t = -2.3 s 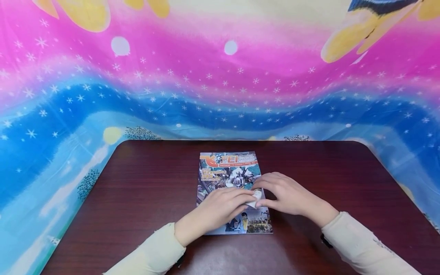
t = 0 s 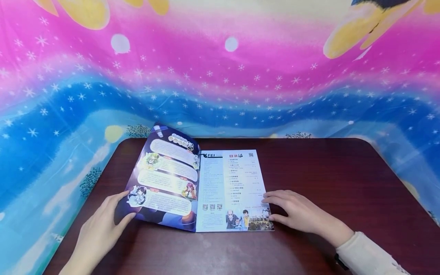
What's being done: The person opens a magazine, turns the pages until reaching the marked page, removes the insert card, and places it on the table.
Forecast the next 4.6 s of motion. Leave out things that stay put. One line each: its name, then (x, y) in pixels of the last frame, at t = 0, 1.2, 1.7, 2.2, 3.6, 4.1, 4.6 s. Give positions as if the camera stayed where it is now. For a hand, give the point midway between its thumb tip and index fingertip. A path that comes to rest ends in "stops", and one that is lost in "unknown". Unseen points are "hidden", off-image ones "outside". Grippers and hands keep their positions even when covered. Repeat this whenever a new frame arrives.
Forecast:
left hand: (133, 204) (137, 219) (139, 219) (156, 206) (231, 191) (222, 187) (201, 187)
right hand: (268, 211) (265, 215) (264, 205) (260, 198) (234, 180) (236, 175) (248, 182)

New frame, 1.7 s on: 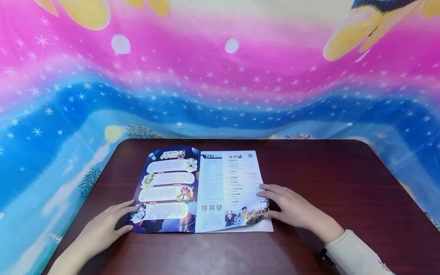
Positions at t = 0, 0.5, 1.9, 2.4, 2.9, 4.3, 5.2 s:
left hand: (138, 219) (155, 207) (230, 192) (221, 188) (201, 188) (138, 199) (138, 214)
right hand: (263, 206) (259, 199) (234, 181) (236, 176) (248, 183) (263, 209) (265, 215)

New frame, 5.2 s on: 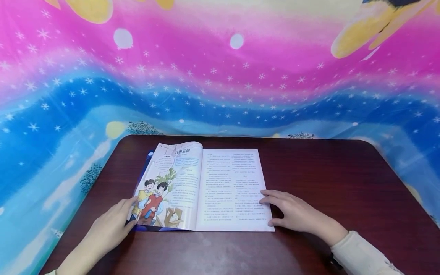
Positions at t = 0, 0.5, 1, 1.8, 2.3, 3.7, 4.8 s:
left hand: (139, 212) (143, 215) (142, 218) (139, 219) (140, 219) (165, 201) (223, 190)
right hand: (267, 215) (268, 216) (268, 216) (265, 210) (263, 203) (245, 184) (229, 176)

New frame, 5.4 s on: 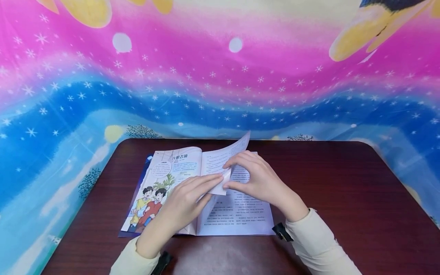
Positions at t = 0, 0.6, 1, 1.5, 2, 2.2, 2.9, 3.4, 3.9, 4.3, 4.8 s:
left hand: (220, 186) (202, 189) (182, 192) (162, 193) (148, 202) (145, 207) (141, 217) (141, 218) (144, 219) unknown
right hand: (226, 178) (235, 180) (246, 188) (254, 195) (261, 200) (262, 201) (267, 209) (269, 213) (268, 216) (267, 216) (266, 213)

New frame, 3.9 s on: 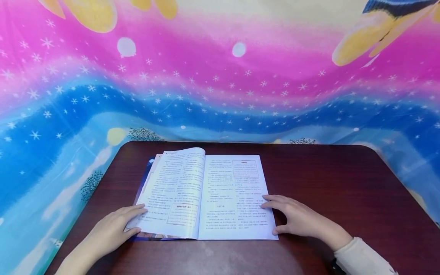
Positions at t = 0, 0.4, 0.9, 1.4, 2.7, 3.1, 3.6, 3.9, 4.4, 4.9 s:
right hand: (270, 220) (269, 220) (268, 217) (264, 209) (244, 190) (236, 187) (231, 186) (230, 186) (231, 185) (241, 187)

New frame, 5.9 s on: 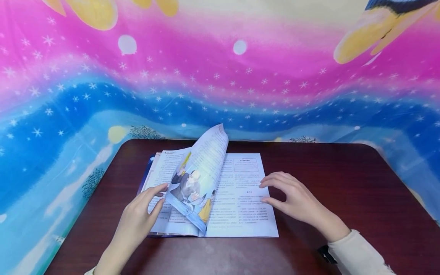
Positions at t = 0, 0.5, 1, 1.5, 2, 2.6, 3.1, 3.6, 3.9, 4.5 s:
left hand: (167, 193) (162, 193) (148, 201) (137, 217) (140, 215) (148, 214) (147, 218) (144, 220) stops
right hand: (264, 196) (269, 198) (270, 204) (270, 208) (270, 212) (270, 219) (269, 219) (268, 214) (267, 211) (264, 202)

